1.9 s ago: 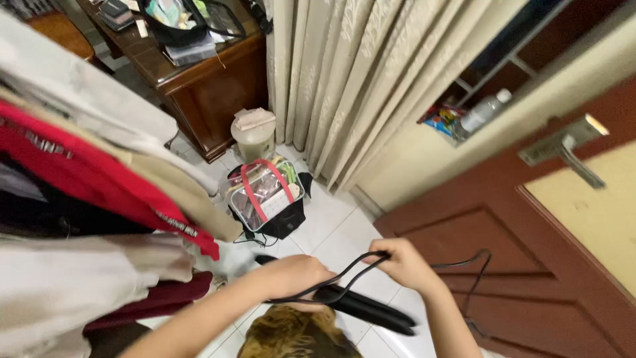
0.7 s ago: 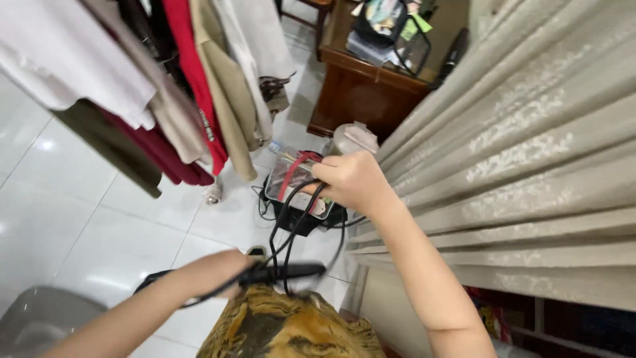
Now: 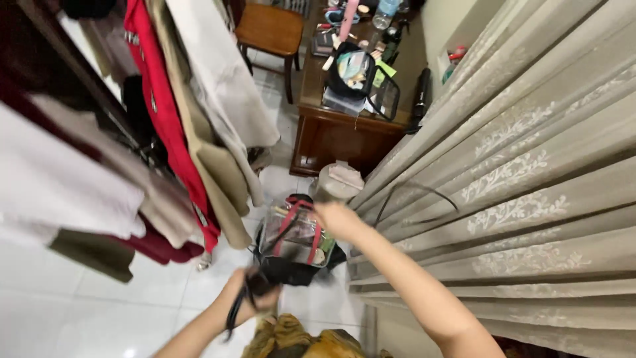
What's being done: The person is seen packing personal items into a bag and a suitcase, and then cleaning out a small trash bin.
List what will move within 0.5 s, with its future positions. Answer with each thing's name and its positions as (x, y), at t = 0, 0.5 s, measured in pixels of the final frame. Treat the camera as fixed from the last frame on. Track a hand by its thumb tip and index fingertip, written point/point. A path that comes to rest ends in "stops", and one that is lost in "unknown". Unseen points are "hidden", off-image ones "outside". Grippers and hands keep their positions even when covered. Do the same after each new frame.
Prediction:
black hair straightener with cord: (258, 285) (293, 287)
left hand: (276, 314)/(280, 292) (273, 255)/(274, 252)

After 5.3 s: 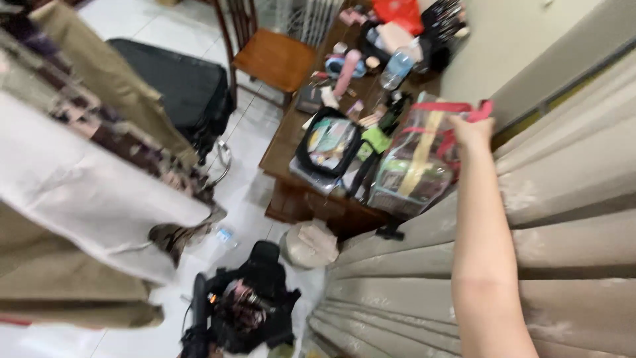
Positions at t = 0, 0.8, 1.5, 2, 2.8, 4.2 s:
black hair straightener with cord: (199, 318) (218, 314) (238, 285) (240, 288) (251, 289) (251, 289)
silver spray can: hidden (254, 288) (254, 288) (259, 295) (257, 300) (265, 292)
black hair tool with orange tip: (212, 297) (212, 297) (212, 297) (212, 297) (226, 317) (250, 309)
left hand: (244, 349)/(243, 348) (222, 339)/(224, 337) (235, 291)/(233, 286) (239, 299)/(238, 295) (232, 320)/(218, 320) (247, 302)/(243, 297)
right hand: (457, 115)/(493, 108) (277, 336)/(291, 323) (264, 292)/(269, 287) (264, 305)/(271, 294) (261, 303)/(268, 296) (256, 332)/(258, 327)

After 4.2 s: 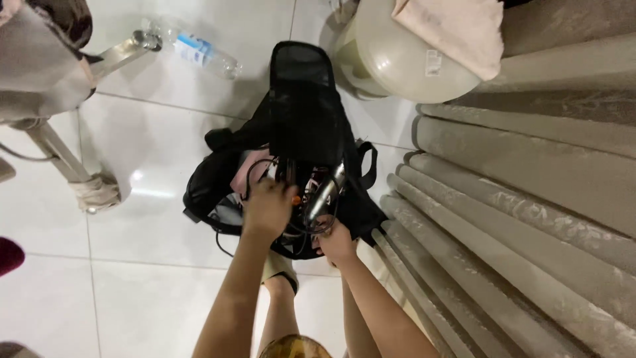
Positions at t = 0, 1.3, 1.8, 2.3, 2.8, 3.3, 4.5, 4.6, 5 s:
flat black pouch: (368, 219) (369, 236) (397, 247) (299, 178) (282, 165) hidden hidden hidden hidden
left hand: (287, 195)/(278, 187) (269, 207)/(251, 206) (237, 208)/(219, 194) (241, 234)/(212, 210) (242, 242)/(237, 217) (243, 264)/(243, 237) (288, 136)/(285, 147) (283, 141)/(282, 151) (227, 245)/(234, 253)
right hand: (315, 232)/(317, 222) (354, 215)/(371, 191) (412, 255)/(416, 254) (337, 152)/(340, 143) (316, 125)/(337, 111) (331, 255)/(312, 246) (292, 124)/(281, 112) (290, 120)/(282, 115) (304, 105)/(291, 97)

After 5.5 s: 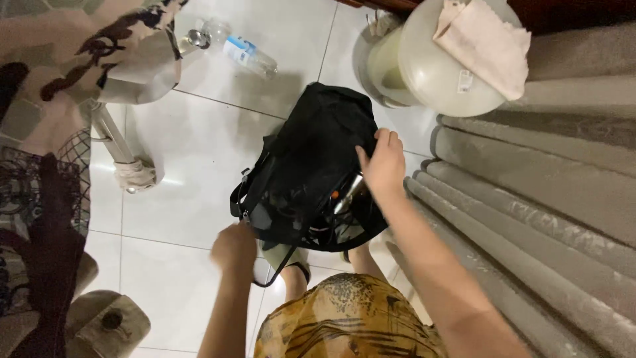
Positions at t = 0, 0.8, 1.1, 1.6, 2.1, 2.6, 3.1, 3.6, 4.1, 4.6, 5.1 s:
left hand: (250, 227)/(251, 233) (236, 230)/(223, 232) (227, 255)/(237, 255) (273, 271)/(277, 268) (317, 234)/(313, 219) (303, 241)/(304, 229) (372, 158)/(361, 154) (371, 155)/(363, 157) (358, 210)/(352, 216) (326, 274)/(319, 280) (327, 275)/(323, 279)
right hand: (362, 147)/(376, 137) (301, 222)/(303, 224) (304, 197)/(297, 204) (284, 235)/(282, 226) (355, 195)/(356, 189) (369, 176)/(373, 172) (370, 171)/(366, 169) (372, 146)/(372, 157) (379, 128)/(386, 141) (367, 203)/(374, 222) (333, 261)/(334, 270)

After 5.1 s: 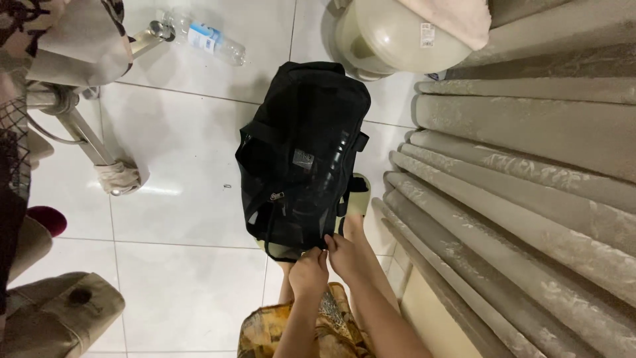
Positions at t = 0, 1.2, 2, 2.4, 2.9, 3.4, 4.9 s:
black duffel bag: (303, 159) (305, 158) (317, 154) (318, 150) stops
left hand: (322, 251)/(319, 256) (259, 203)/(266, 193) (221, 180)/(230, 164) (327, 229)/(323, 205) (320, 212)/(324, 201) (320, 220)/(315, 196) (315, 173)/(316, 173)
right hand: (328, 237)/(330, 247) (290, 254)/(284, 261) (420, 177)/(413, 170) (411, 211)/(454, 174) (326, 203)/(330, 190) (320, 182)/(320, 178) (335, 175)/(337, 166)

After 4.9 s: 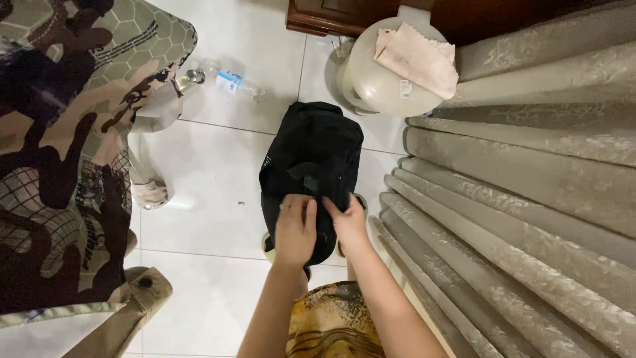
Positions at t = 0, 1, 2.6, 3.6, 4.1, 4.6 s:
black duffel bag: (311, 179) (310, 186) outside hidden hidden hidden
left hand: (309, 201)/(309, 200) (327, 235)/(319, 231) outside unknown
right hand: (327, 201)/(329, 193) (323, 226)/(322, 228) outside unknown

